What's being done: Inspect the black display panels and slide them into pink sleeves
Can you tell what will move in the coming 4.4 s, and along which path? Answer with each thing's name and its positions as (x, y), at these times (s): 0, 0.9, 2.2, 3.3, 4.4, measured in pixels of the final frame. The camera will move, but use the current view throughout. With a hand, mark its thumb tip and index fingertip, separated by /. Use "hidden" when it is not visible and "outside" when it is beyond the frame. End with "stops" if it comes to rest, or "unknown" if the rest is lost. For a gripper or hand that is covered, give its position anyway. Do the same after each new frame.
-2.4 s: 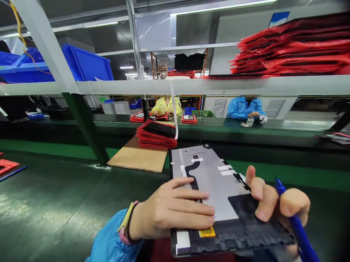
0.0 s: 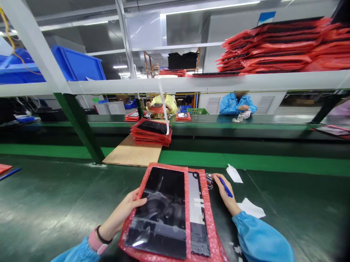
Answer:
black display panel: (161, 209) (117, 202) (117, 191) stops
pink bubble sleeve: (159, 211) (117, 203) (117, 190) stops
black display panel: (197, 211) (197, 211) (182, 204) (175, 172) (191, 170)
blue pen: (225, 187) (218, 207) (234, 210) (231, 186) (231, 182)
left hand: (150, 198)/(153, 188) (126, 191)/(124, 183) (175, 190)/(175, 176) (162, 154)/(161, 146) (188, 192)/(195, 182)
right hand: (214, 174)/(213, 176) (190, 202)/(201, 213) (208, 190)/(205, 191) (198, 171)/(195, 170) (215, 175)/(207, 171)

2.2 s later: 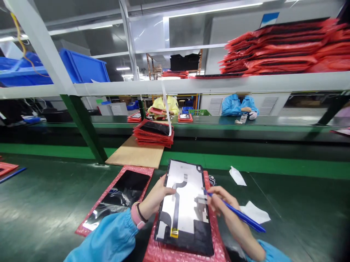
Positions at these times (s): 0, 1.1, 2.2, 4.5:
black display panel: (185, 205) (178, 173) (194, 171) (163, 178)
blue pen: (238, 213) (235, 188) (235, 184) (232, 208)
left hand: (177, 191)/(178, 177) (165, 155)/(164, 147) (191, 194)/(198, 183) (135, 150)/(134, 152)
right hand: (211, 191)/(208, 193) (201, 172)/(198, 171) (219, 176)/(210, 172) (198, 189)/(191, 191)

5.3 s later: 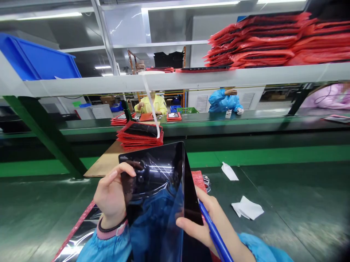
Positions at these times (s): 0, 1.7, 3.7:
black display panel: (161, 204) (196, 209) (187, 213)
blue pen: (214, 233) (245, 197) (233, 180)
left hand: (116, 171)/(133, 176) (171, 229)/(136, 179) (140, 169)/(154, 151)
right hand: (174, 223)/(173, 190) (216, 179)/(227, 175) (209, 171)/(217, 165)

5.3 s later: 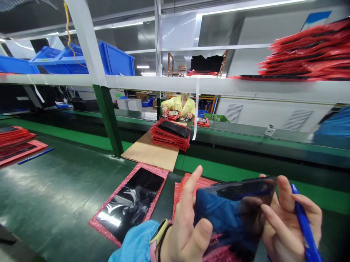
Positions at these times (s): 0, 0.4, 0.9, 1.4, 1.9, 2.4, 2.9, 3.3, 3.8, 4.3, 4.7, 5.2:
black display panel: (232, 218) (210, 213) (127, 166) (126, 162) (129, 162) (135, 166) (138, 166) (166, 183) (211, 218) (215, 221) stops
blue pen: (304, 224) (283, 226) (208, 147) (208, 144) (211, 146) (216, 143) (225, 153) (239, 167) (274, 216) (242, 227) (242, 218) (237, 223)
small white sticker: hidden hidden hidden hidden hidden hidden hidden hidden hidden hidden (213, 169) (207, 178)
right hand: (260, 202)/(290, 199) (247, 193)/(265, 190) (201, 136)/(199, 136) (198, 135)/(196, 134) (199, 135)/(197, 135) (205, 131)/(202, 133) unknown

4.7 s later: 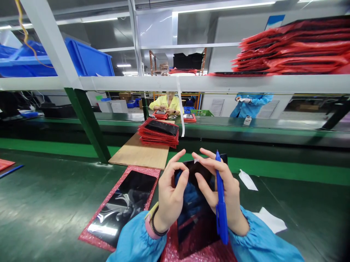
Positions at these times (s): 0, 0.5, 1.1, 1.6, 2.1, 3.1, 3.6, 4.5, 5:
black display panel: (198, 205) (199, 206) (200, 209) (197, 206) (197, 206) (199, 206) (201, 209) (200, 221) (194, 220)
pink bubble sleeve: (202, 244) (202, 244) (202, 244) (202, 244) (202, 244) (202, 244) (202, 244) (202, 244) (201, 224)
blue pen: (221, 198) (217, 203) (228, 194) (206, 193) (202, 191) (202, 179) (203, 175) (258, 225) (234, 243)
small white sticker: (196, 160) (191, 169) (190, 169) (176, 170) (175, 170) (177, 170) (178, 169) (180, 176) (181, 178)
left hand: (186, 170)/(189, 172) (187, 171)/(190, 174) (184, 174)/(184, 166) (178, 177)/(171, 154) (176, 172)/(174, 155) (177, 171)/(184, 157) (182, 172)/(169, 150) (187, 164)/(186, 165) (182, 206)/(171, 207)
right hand: (197, 176)/(198, 163) (196, 177)/(193, 165) (192, 168)/(202, 163) (181, 169)/(183, 167) (182, 169)/(183, 170) (181, 166)/(185, 158) (179, 161)/(186, 155) (235, 204)/(238, 202) (216, 230)/(216, 221)

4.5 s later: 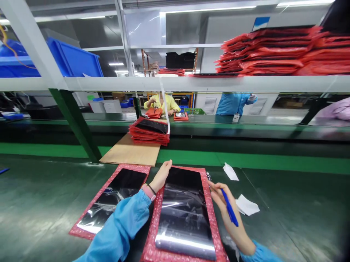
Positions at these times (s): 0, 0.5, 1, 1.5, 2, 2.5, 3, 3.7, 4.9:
black display panel: (185, 210) (179, 210) (179, 207) (180, 201) (240, 186) (227, 118) (218, 71) stops
pink bubble sleeve: (184, 215) (181, 209) (183, 207) (181, 201) (218, 161) (218, 108) (218, 72) stops
black display panel: hidden hidden hidden hidden (186, 188) (186, 188) (186, 188) (181, 207) (180, 186)
blue pen: (229, 206) (209, 224) (209, 224) (210, 222) (228, 209) (229, 206) (231, 204) (221, 224) (253, 205)
small white sticker: (164, 169) (167, 172) (169, 171) (175, 161) hidden hidden hidden hidden hidden
left hand: (173, 159)/(173, 160) (166, 197)/(157, 198) (165, 199)/(158, 202) (181, 191)/(181, 184) (192, 168)/(211, 165) unknown
right hand: (211, 191)/(214, 189) (196, 214)/(195, 207) (199, 222)/(196, 209) (199, 219)/(198, 208) (216, 197)/(216, 194) unknown

